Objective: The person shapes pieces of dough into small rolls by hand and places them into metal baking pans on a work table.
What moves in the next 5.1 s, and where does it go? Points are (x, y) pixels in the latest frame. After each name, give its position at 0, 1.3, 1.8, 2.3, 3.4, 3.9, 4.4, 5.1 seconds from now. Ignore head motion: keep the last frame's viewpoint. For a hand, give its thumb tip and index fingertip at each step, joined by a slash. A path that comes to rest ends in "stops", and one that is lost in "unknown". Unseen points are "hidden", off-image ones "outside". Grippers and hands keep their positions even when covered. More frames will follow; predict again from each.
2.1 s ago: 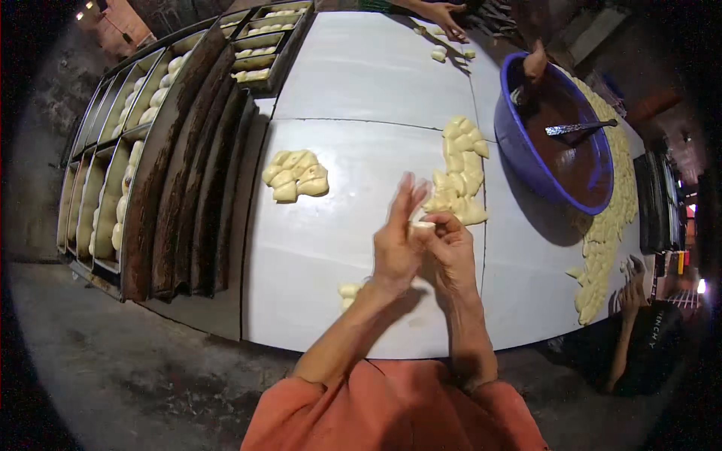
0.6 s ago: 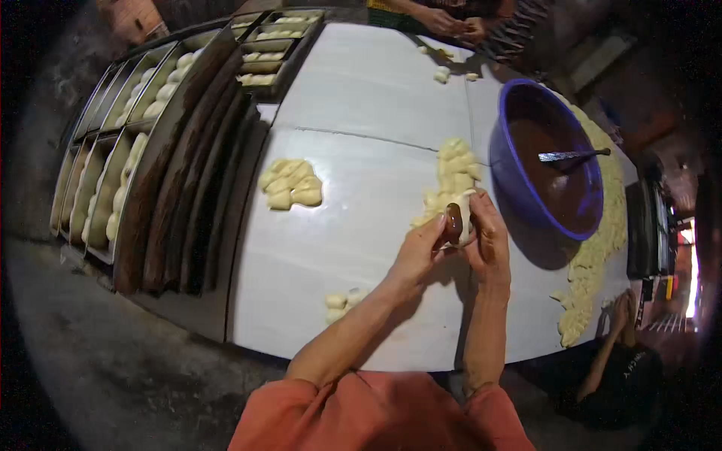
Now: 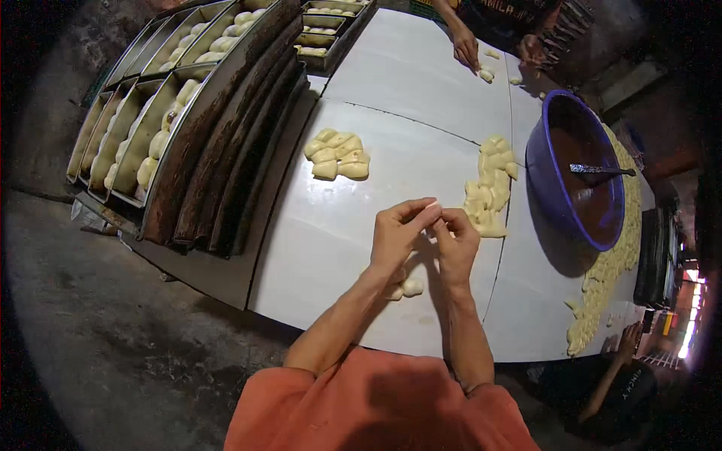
chocolate-filled dough piece: (433, 223) (421, 267) (411, 272) stops
chocolate-filled dough piece: hidden hidden hidden (362, 165) (461, 236) (457, 242) (492, 246) (552, 192)
left hand: (436, 210)/(433, 205) (412, 281)/(401, 242) (394, 301)/(395, 261) (347, 162)/(359, 148) (398, 219)/(389, 177) (445, 232)/(445, 232) (506, 272)/(494, 215) (463, 240)/(460, 228)
right hand: (432, 218)/(430, 216) (431, 271)/(428, 263) (415, 268)/(417, 254) (353, 165)/(369, 155) (477, 225)/(463, 216) (458, 242)/(459, 227) (509, 239)/(505, 229) (549, 192)/(549, 192)

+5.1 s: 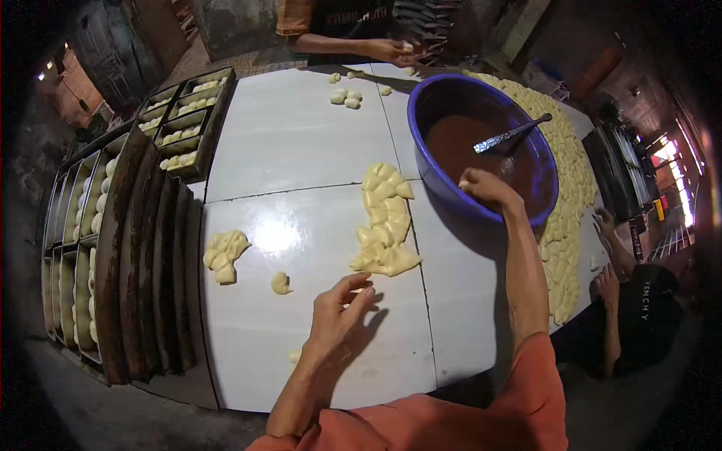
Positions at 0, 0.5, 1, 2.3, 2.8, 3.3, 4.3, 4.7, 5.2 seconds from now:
chocolate-filled dough piece: (465, 185) (474, 182) (474, 177) (321, 306) (339, 310) (356, 332) (362, 342) stops
chocolate-filled dough piece: (281, 283) (281, 283) (281, 283) (281, 283) (281, 283) (281, 283) (339, 302) (367, 307) (471, 184)
right hand: (461, 188)/(462, 186) (466, 164)/(466, 170) (467, 160)/(465, 164) (328, 315)/(322, 295) (338, 297)/(341, 292) (370, 334)/(370, 322) (340, 305)/(339, 291) (376, 286)/(365, 277) (467, 180)/(468, 182)

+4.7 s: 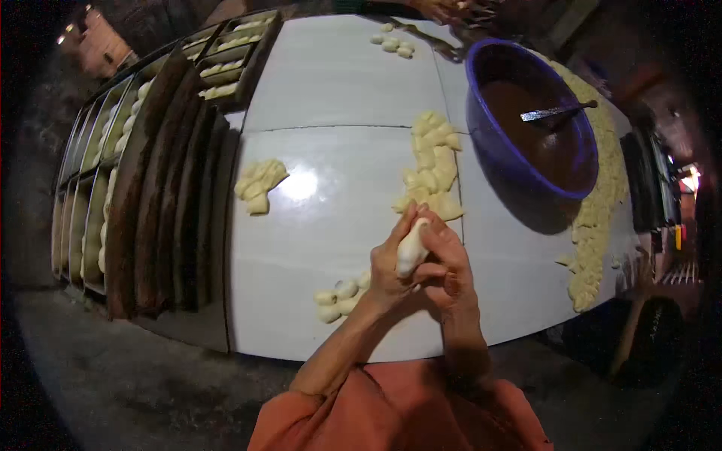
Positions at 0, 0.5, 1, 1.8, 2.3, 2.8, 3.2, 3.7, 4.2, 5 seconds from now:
chocolate-filled dough piece: (412, 248) (518, 148) (515, 158) (387, 217) (383, 222) (388, 248) (390, 276) hidden hidden hidden
batch of shaped dough rolls: (343, 298) (343, 298) (343, 298) (343, 298) (343, 298) (343, 298) (343, 298) (366, 295) (341, 302) (102, 335)
left hand: (444, 269)/(409, 206) (380, 241)/(377, 224) (442, 216)/(444, 208) (380, 207)/(383, 202) (374, 227)/(380, 216) (379, 246)/(384, 239) (380, 312)/(371, 268) (384, 303)/(377, 261) (357, 321)/(337, 273) (150, 329)/(134, 303)
right hand: (428, 224)/(415, 215) (515, 144)/(515, 146) (518, 132)/(514, 134) (383, 221)/(384, 213) (378, 237)/(381, 226) (386, 249)/(389, 230) (398, 281)/(394, 265) (392, 294)/(386, 269) (368, 313)/(357, 270) (169, 310)/(154, 279)

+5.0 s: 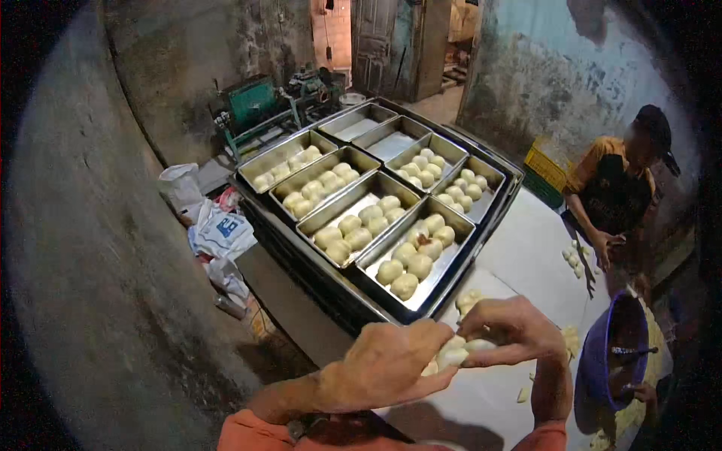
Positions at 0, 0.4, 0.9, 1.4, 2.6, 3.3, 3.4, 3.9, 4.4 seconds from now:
batch of shaped dough rolls: (450, 354) (397, 118) (397, 144) (397, 148) (393, 143) (393, 143) (393, 143) (393, 143) hidden
left hand: (453, 369)/(443, 341) (408, 132)/(388, 120) (390, 167)/(376, 155) (386, 176)/(385, 146) (377, 146)/(383, 141) (259, 190)/(270, 163) (246, 262)/(264, 224) (481, 337)/(492, 316) (469, 331)/(485, 310)
right hand: (468, 365)/(467, 337) (411, 132)/(408, 119) (425, 146)/(413, 141) (416, 142)/(406, 138) (563, 277)/(561, 277) (501, 297)/(504, 298) (500, 309)/(508, 308) (490, 317)/(492, 318) (499, 332)/(499, 325)

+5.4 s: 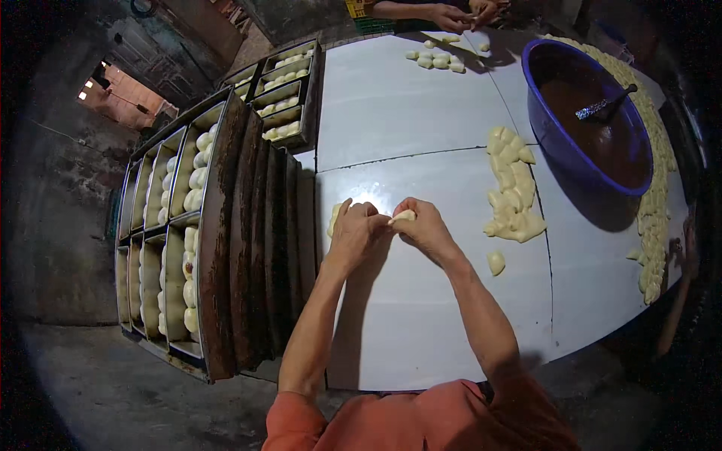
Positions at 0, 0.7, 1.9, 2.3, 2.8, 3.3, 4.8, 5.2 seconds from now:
chocolate-filled dough piece: (403, 218) (469, 249) (573, 154) (589, 151) (547, 225) (484, 245) (466, 309) (462, 310)
left hand: (383, 228)/(388, 221) (461, 250)/(453, 243) (531, 248)/(522, 235) (541, 242)/(534, 230) (527, 214)/(532, 215) (476, 246)/(472, 236) (465, 316)/(455, 294) (354, 243)/(330, 231)
right hand: (395, 225)/(398, 221) (465, 242)/(467, 237) (567, 152)/(568, 153) (580, 140)/(577, 145) (553, 210)/(544, 201) (483, 249)/(483, 240) (464, 284)/(465, 271) (369, 232)/(354, 221)

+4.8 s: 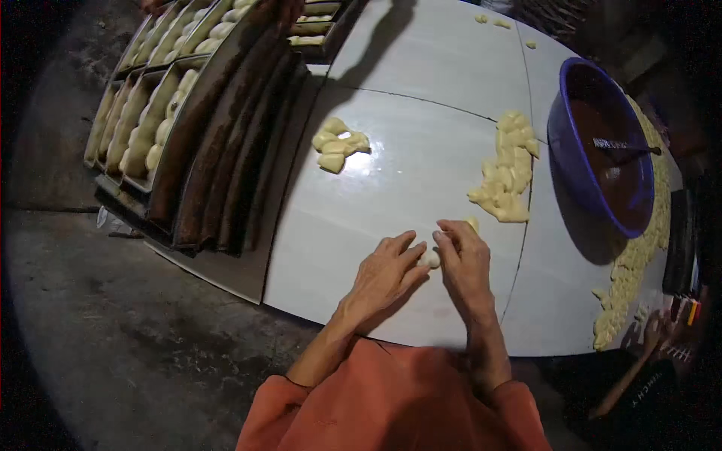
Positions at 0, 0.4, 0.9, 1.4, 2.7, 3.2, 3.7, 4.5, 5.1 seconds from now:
small clump of cut dough: (337, 143) (333, 141) (364, 208) (364, 191) (361, 211) stops
chocolate-filled dough piece: hidden hidden (405, 211) (413, 211) (483, 219) (587, 163) (590, 157) (447, 189) (435, 195)
left hand: (425, 270)/(421, 245) (339, 158)/(320, 141) (363, 210)/(355, 194) (399, 218)/(398, 210) (505, 240)/(485, 174) (480, 218)/(478, 203) (482, 227)/(479, 214) (440, 190)/(444, 184) (431, 197)/(434, 191)
right hand: (435, 236)/(438, 226) (357, 155)/(347, 139) (410, 213)/(412, 204) (404, 215)/(404, 214) (500, 206)/(492, 189) (597, 142)/(592, 145) (585, 154)/(584, 157) (439, 208)/(450, 181) (432, 217)/(436, 193)

